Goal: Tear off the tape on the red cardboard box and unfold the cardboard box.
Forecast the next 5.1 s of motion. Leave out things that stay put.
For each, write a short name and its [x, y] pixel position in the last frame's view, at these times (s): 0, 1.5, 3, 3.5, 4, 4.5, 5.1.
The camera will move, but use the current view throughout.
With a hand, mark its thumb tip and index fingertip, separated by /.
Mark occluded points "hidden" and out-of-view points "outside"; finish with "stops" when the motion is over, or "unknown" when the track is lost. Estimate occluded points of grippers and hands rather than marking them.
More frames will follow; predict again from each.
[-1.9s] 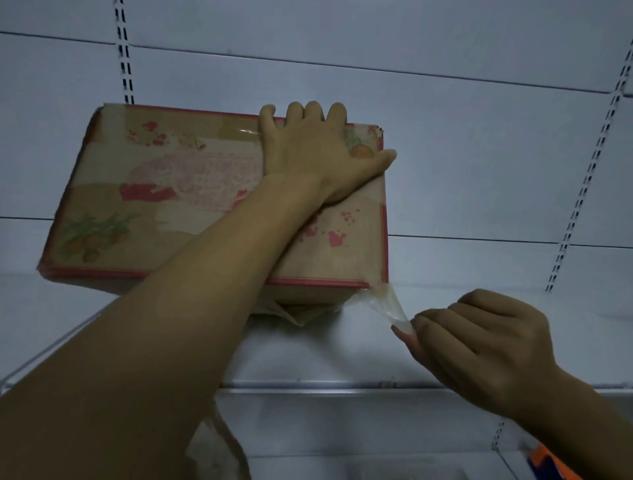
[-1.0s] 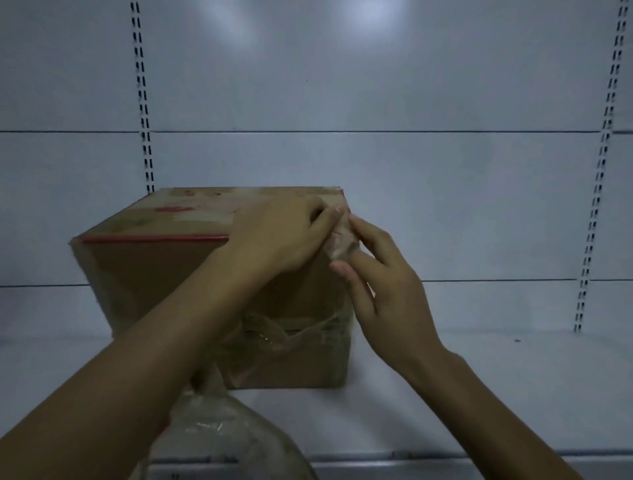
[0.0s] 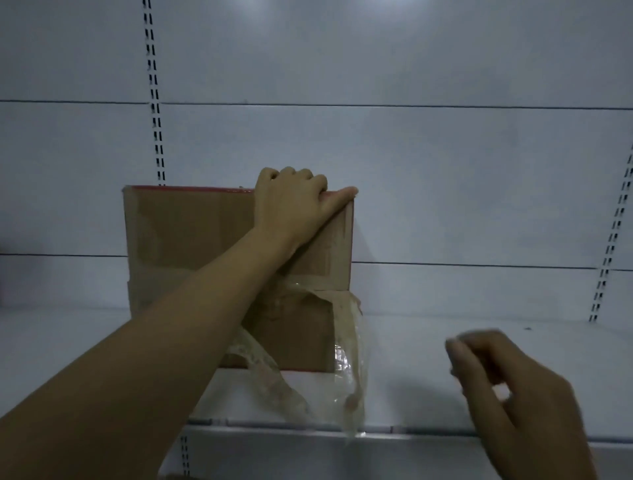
red and brown cardboard box: [239, 277] [236, 278] hidden [228, 275] [231, 293] [222, 299] [237, 254]
strip of used packing tape: [312, 346] [280, 383] hidden hidden outside outside [298, 441]
left hand: [351, 185]/[320, 193] [319, 302]/[353, 196] unknown
right hand: [458, 334]/[452, 339] [304, 358]/[323, 326] unknown

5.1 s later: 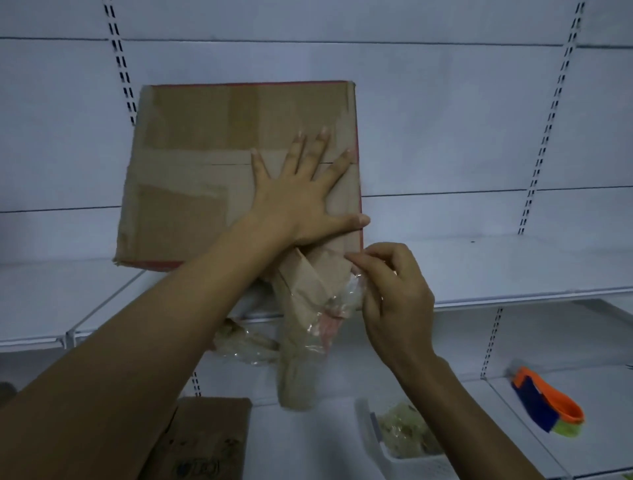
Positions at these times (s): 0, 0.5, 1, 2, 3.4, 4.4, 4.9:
red and brown cardboard box: [242, 175] [247, 177] [250, 190] [253, 177] [290, 235] [279, 234] [279, 234]
strip of used packing tape: [305, 317] [279, 356] [344, 342] [292, 395] [341, 354] [502, 352] hidden
left hand: [368, 212]/[349, 140] [379, 210]/[357, 145] [321, 228]/[332, 163] [301, 187]/[302, 149] [266, 169]/[265, 163] [360, 308]/[350, 282] unknown
right hand: [370, 268]/[354, 253] [326, 364]/[307, 383] [453, 339]/[443, 330] [284, 281]/[274, 316] [303, 349]/[308, 355] [469, 337]/[494, 367] unknown

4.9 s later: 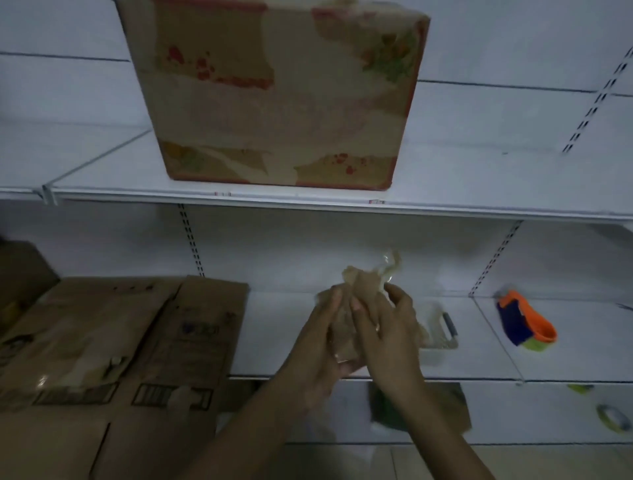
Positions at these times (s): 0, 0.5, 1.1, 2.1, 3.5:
red and brown cardboard box: [277, 94] [277, 94] [277, 94] [277, 94] outside
strip of used packing tape: hidden hidden [421, 321] [555, 271] hidden

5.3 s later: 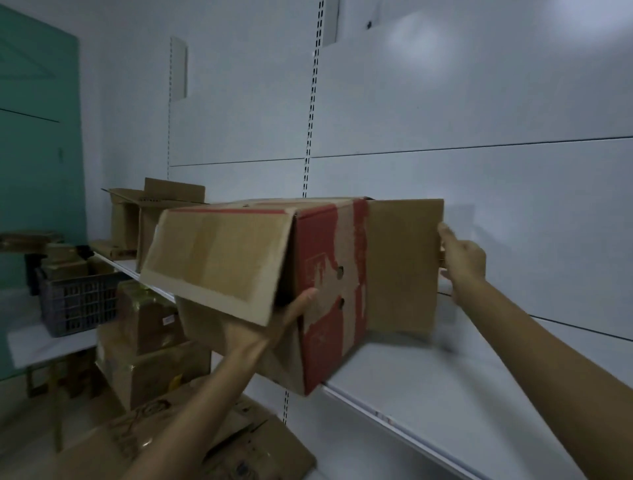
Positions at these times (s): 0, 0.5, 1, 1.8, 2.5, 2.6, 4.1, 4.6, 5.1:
red and brown cardboard box: [292, 282] [314, 290] [324, 298] [330, 285] [323, 292] [317, 289] hidden hidden [215, 293]
right hand: [442, 223]/[442, 245] [353, 249]/[370, 196] [342, 220]/[358, 214] [333, 179]/[375, 206] [307, 182]/[347, 203] [308, 194]/[354, 202] unknown

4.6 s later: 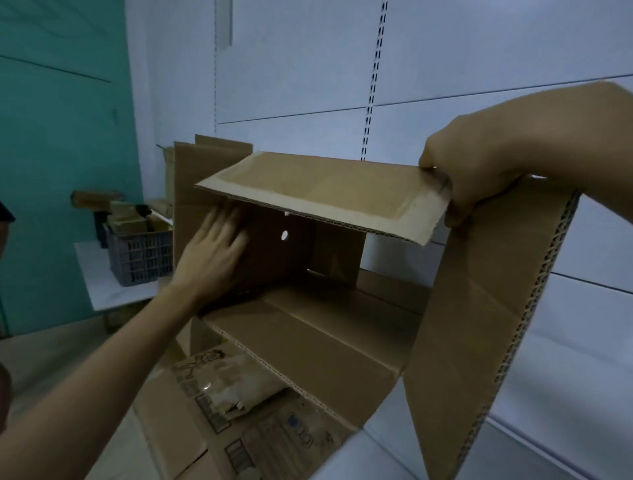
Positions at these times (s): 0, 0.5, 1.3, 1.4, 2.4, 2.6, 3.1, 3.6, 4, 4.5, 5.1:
red and brown cardboard box: hidden [319, 267] [309, 264] [306, 261] [184, 214] [214, 228] [259, 249] [305, 272] [333, 261] [376, 272] [386, 311]

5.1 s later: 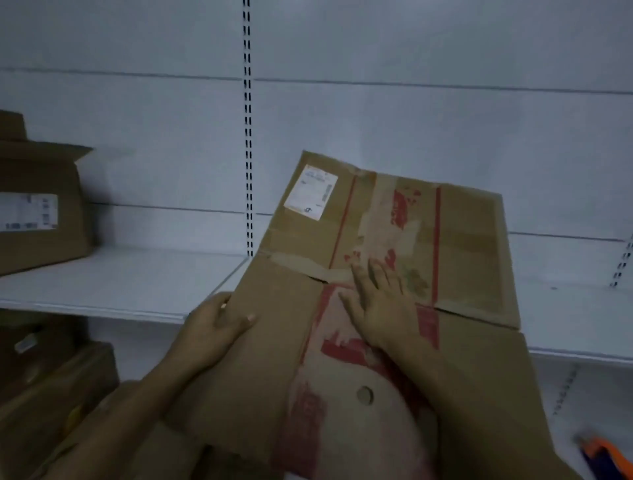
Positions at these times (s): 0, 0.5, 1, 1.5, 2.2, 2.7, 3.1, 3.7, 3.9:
red and brown cardboard box: [371, 307] [378, 322] [366, 358] [337, 343] [311, 369] outside outside [153, 471] [143, 465]
left hand: [252, 319]/[245, 304] [239, 383]/[166, 377] [305, 471]/[289, 449] [265, 470]/[263, 441] outside/[165, 448] outside outside [72, 477]/[63, 444] outside
right hand: [343, 292]/[356, 263] [347, 298]/[361, 270] [351, 333]/[364, 307] [429, 302]/[473, 292] [432, 292]/[485, 284] [403, 395]/[427, 352] outside [294, 409]/[301, 423] [214, 468]/[236, 444]

